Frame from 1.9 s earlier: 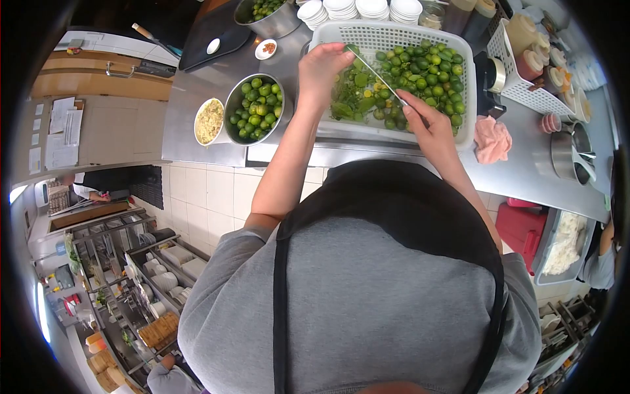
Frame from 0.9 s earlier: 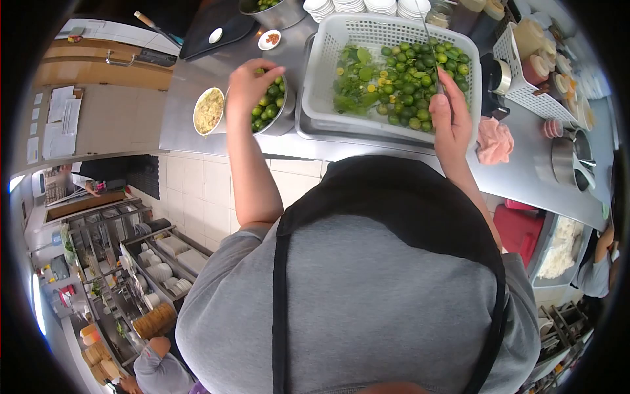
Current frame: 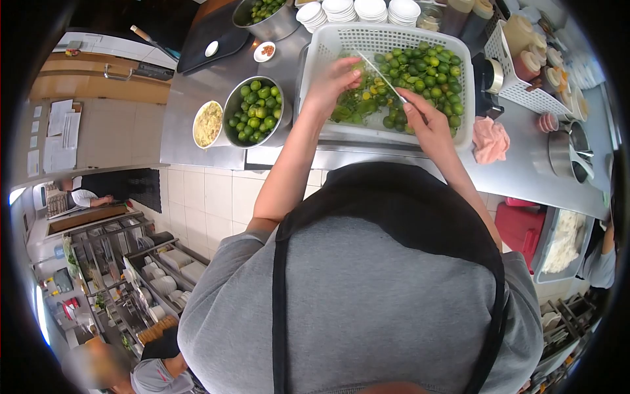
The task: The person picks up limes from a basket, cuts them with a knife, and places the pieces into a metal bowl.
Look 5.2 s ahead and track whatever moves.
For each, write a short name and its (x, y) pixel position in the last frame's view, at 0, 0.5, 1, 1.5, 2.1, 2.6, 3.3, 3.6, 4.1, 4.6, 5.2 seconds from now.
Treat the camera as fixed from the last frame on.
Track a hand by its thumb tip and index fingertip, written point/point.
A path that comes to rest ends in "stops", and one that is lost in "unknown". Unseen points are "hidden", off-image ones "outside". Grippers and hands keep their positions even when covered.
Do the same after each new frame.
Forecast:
small kitchen knife: (390, 85) (385, 84) (390, 77) (386, 83) (403, 82) (411, 79) (382, 83) (394, 82) (389, 82) (412, 84) (406, 84)
small green lime: (357, 69) (359, 71) (367, 67) (359, 60) (242, 90) hidden hidden hidden hidden hidden hidden
small green lime: hidden hidden hidden hidden hidden hidden (345, 54) (374, 72) (357, 55) (358, 64) hidden
left hand: (358, 71)/(358, 60) (356, 69)/(357, 59) (364, 69)/(363, 55) (360, 64)/(350, 53) (259, 82)/(250, 78) (380, 113)/(383, 106) (341, 54)/(341, 45) (366, 69)/(364, 60) (357, 57)/(352, 47) (350, 43)/(354, 40) (369, 65)/(369, 55)
right hand: (407, 104)/(400, 89) (404, 103)/(397, 91) (405, 94)/(400, 80) (404, 102)/(399, 86) (414, 99)/(411, 85) (423, 99)/(419, 85) (403, 106)/(399, 90) (408, 98)/(405, 83) (407, 102)/(402, 86) (423, 102)/(420, 89) (419, 102)/(416, 89)

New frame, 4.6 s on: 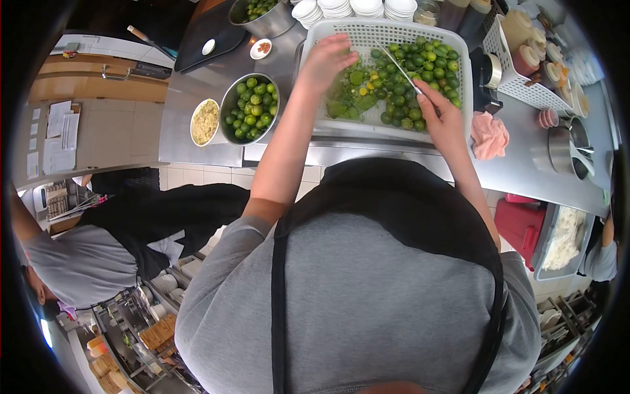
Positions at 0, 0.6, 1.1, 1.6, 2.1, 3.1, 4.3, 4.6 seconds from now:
small kitchen knife: (408, 79) (402, 79) (387, 81) (400, 76) (413, 72) (389, 81) (388, 80) (402, 76)
small green lime: hidden (366, 56) (346, 45) hidden hidden hidden hidden hidden
small green lime: hidden hidden hidden hidden (377, 64) (350, 48) hidden hidden
left hand: (345, 38)/(349, 35) (364, 60)/(364, 50) (337, 44)/(344, 41) (358, 64)/(357, 62) (375, 69)/(373, 59) (350, 50)/(348, 41) (335, 83)/(331, 78) (348, 67)/(348, 59)
right hand: (419, 96)/(416, 83) (415, 97)/(412, 83) (405, 101)/(400, 87) unknown

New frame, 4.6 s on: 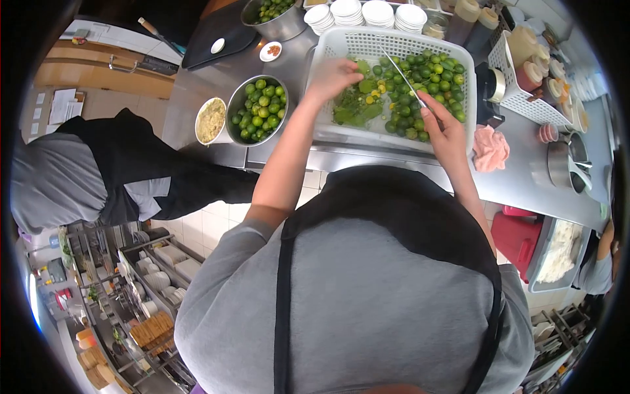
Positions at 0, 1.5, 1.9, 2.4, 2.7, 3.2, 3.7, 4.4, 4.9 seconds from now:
small kitchen knife: (411, 87) (389, 90) (403, 86) (421, 83) (415, 80) (410, 85) (396, 87) (391, 87) (425, 85)
small green lime: (361, 68) (357, 61) (237, 102) hidden hidden hidden hidden hidden hidden
small green lime: hidden hidden hidden hidden (366, 48) (358, 52) (355, 55) (366, 61) hidden
left hand: (358, 74)/(358, 67) (347, 56)/(352, 53) (254, 98)/(246, 99) (375, 66)/(374, 63) (363, 52)/(364, 41) (348, 51)/(355, 42) (354, 56)/(352, 44) (359, 59)/(361, 53) (388, 71)/(387, 66)
right hand: (423, 110)/(420, 95) (406, 108)/(402, 92) (417, 106)/(414, 92) (432, 106)/(431, 91) (426, 105)/(424, 90) (421, 107)/(418, 94) (413, 111)/(409, 95) (409, 107)/(405, 91) (435, 105)/(434, 91)

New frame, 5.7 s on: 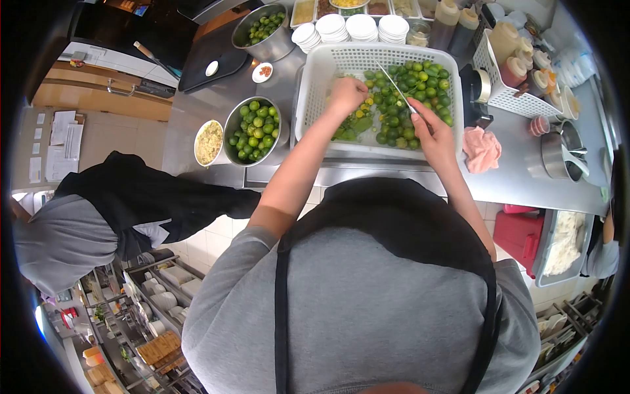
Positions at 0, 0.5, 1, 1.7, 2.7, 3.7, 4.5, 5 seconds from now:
small kitchen knife: (401, 95) (404, 96) (405, 93) (386, 100) (379, 102) (394, 91) (394, 96) (388, 106)
small green lime: hidden hidden (358, 83) (345, 73) (341, 70) hidden hidden hidden
small green lime: hidden hidden hidden hidden hidden hidden (351, 77) (337, 83)
left hand: (365, 92)/(364, 90) (357, 78)/(357, 74) (365, 90)/(361, 86) (338, 73)/(341, 64) (341, 72)/(337, 63) (250, 96)/(242, 89) (343, 75)/(346, 67) (331, 83)/(332, 75)
right hand: (412, 115)/(410, 102) (416, 114)/(413, 101) (418, 114)/(415, 100) (402, 120)/(397, 106) (398, 122)/(393, 107) (409, 114)/(406, 99) (408, 119)/(405, 106) (401, 129)/(397, 114)

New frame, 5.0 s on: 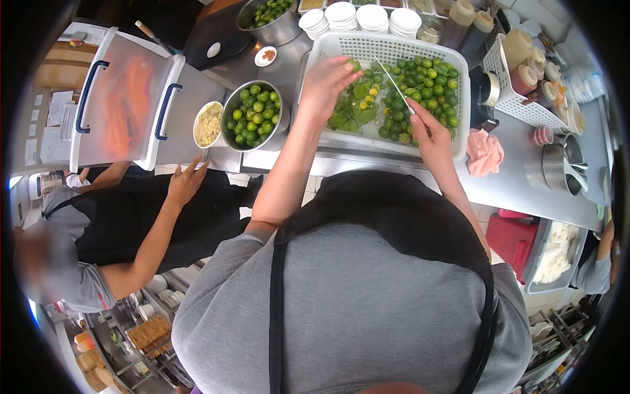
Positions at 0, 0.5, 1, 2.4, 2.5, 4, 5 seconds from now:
small kitchen knife: (401, 94) (388, 94) (405, 97) (405, 95) (408, 91) (425, 87) (407, 87)
small green lime: (353, 65) (355, 59) (354, 52) (386, 82) (390, 85) hidden hidden
left hand: (347, 64)/(349, 57) (353, 60)/(351, 52) (349, 49)/(353, 45) (382, 81)/(381, 72) (389, 85)/(387, 75) (385, 66)/(382, 63) (379, 59)/(376, 51)
right hand: (412, 117)/(408, 102) (406, 115)/(402, 99) (417, 116)/(415, 101) (417, 114)/(415, 98) (420, 112)/(418, 96) (435, 109)/(433, 96) (424, 108)/(421, 93)

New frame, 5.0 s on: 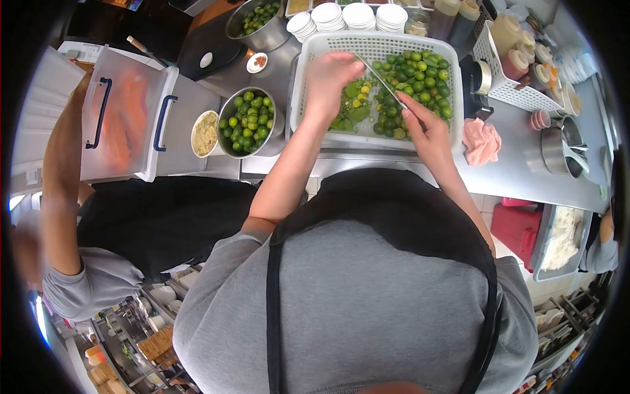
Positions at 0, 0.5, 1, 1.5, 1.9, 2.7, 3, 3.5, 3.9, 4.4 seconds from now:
small kitchen knife: (388, 88) (387, 88) (392, 85) (408, 82) (399, 84) (403, 80) (387, 86) (390, 91) (409, 80) (418, 77)
small green lime: hidden hidden hidden hidden (357, 58) (384, 76) (352, 53) (297, 56) hidden hidden
left hand: (356, 61)/(353, 53) (353, 57)/(346, 48) (353, 52)/(358, 51) (374, 71)/(369, 68) (356, 59)/(355, 50) (379, 77)/(377, 67) (350, 54)/(346, 46) (289, 57)/(292, 51) (298, 73)/(290, 71) (379, 57)/(373, 51)
right hand: (406, 108)/(403, 92) (405, 111)/(400, 97) (409, 104)/(407, 90) (420, 103)/(419, 89) (413, 105)/(410, 92) (414, 99)/(411, 85) (407, 108)/(402, 94) (407, 108)/(403, 93) (420, 100)/(418, 85) (429, 100)/(428, 86)

